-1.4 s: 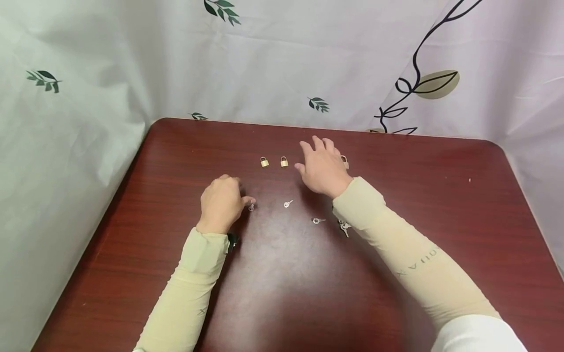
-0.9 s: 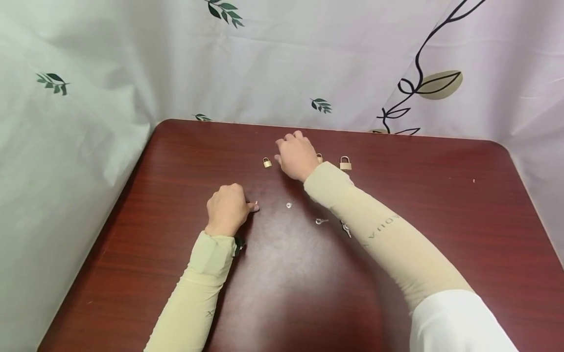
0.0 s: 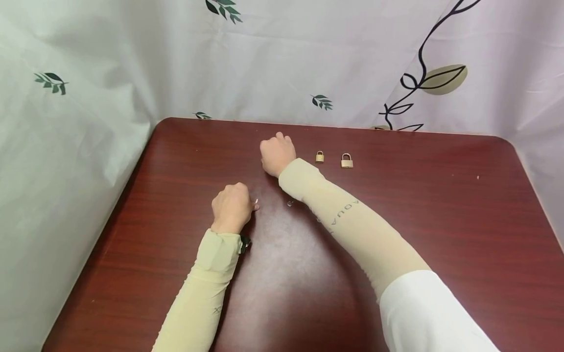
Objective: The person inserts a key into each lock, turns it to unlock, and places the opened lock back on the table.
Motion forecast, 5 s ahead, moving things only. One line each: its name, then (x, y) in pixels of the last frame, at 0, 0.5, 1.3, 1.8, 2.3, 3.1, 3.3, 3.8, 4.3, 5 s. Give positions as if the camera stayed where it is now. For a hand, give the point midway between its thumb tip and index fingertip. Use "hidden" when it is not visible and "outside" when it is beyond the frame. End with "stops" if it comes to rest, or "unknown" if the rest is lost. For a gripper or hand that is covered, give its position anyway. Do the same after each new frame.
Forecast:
small brass padlock: hidden hidden hidden hidden hidden hidden (278, 153) (282, 152) (287, 155) (294, 154)
right hand: (260, 156) (258, 160) (257, 160) (257, 157) (255, 155) (267, 151) (271, 152) (276, 152) (282, 156) (287, 153)

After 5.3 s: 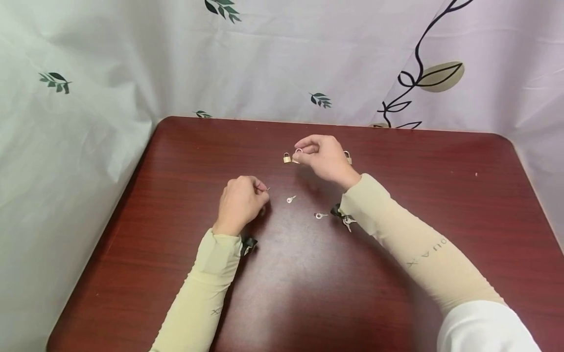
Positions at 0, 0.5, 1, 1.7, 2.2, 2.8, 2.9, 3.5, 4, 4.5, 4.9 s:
small brass padlock: (297, 155) (305, 155) (312, 156) stops
small silver key: (267, 190) (282, 174) (295, 168) (300, 164) stops
left hand: (259, 194) (276, 172) (289, 165) (292, 162) (293, 160) stops
right hand: (291, 151) (303, 150) (309, 151) (309, 151) (309, 154) stops

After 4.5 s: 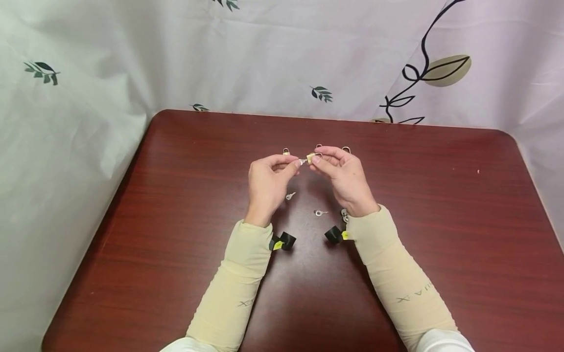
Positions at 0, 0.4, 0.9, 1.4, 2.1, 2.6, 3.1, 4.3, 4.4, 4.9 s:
left hand: (296, 160) (297, 160) (298, 160) (298, 161) (301, 161) (302, 162) (302, 161) (303, 163) stops

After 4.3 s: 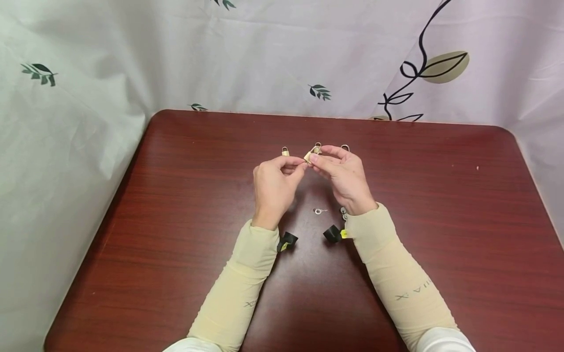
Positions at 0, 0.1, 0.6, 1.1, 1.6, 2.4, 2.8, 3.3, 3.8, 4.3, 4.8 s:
small brass padlock: (309, 155) (310, 155) (309, 156) (309, 156) (304, 157) (300, 162) (292, 157) (270, 150) (258, 151) (255, 154) (254, 154)
small silver key: (306, 163) (306, 163) (306, 164) (305, 165) (301, 166) (297, 172) (288, 167) (268, 159) (256, 159) (253, 162) (251, 161)
left hand: (302, 161) (302, 162) (304, 164) (303, 164) (299, 167) (295, 163) (283, 158) (263, 150) (252, 151) (246, 156) (244, 156)
right hand: (312, 153) (313, 152) (311, 151) (310, 152) (306, 154) (302, 159) (304, 158) (308, 156) (309, 155) (304, 156) (292, 144)

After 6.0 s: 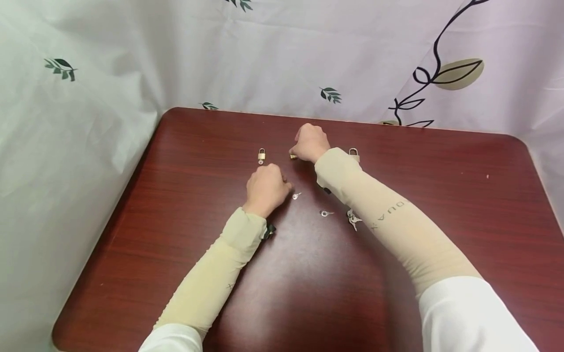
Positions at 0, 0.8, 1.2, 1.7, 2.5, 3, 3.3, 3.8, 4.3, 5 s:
small brass padlock: (293, 155) (291, 156) hidden hidden (296, 146) (308, 142) (314, 143) (318, 153) (318, 158) (317, 161)
small silver key: (296, 196) hidden hidden (298, 195) (296, 177) (295, 165) (305, 161) (309, 163) (310, 165) (310, 169)
left hand: (282, 188) (288, 195) (289, 192) (289, 194) (286, 191) (286, 164) (298, 161) (302, 162) (304, 164) (304, 167)
right hand: (289, 145) (289, 153) (287, 153) (289, 154) (289, 148) (302, 140) (309, 142) (316, 151) (317, 156) (315, 160)

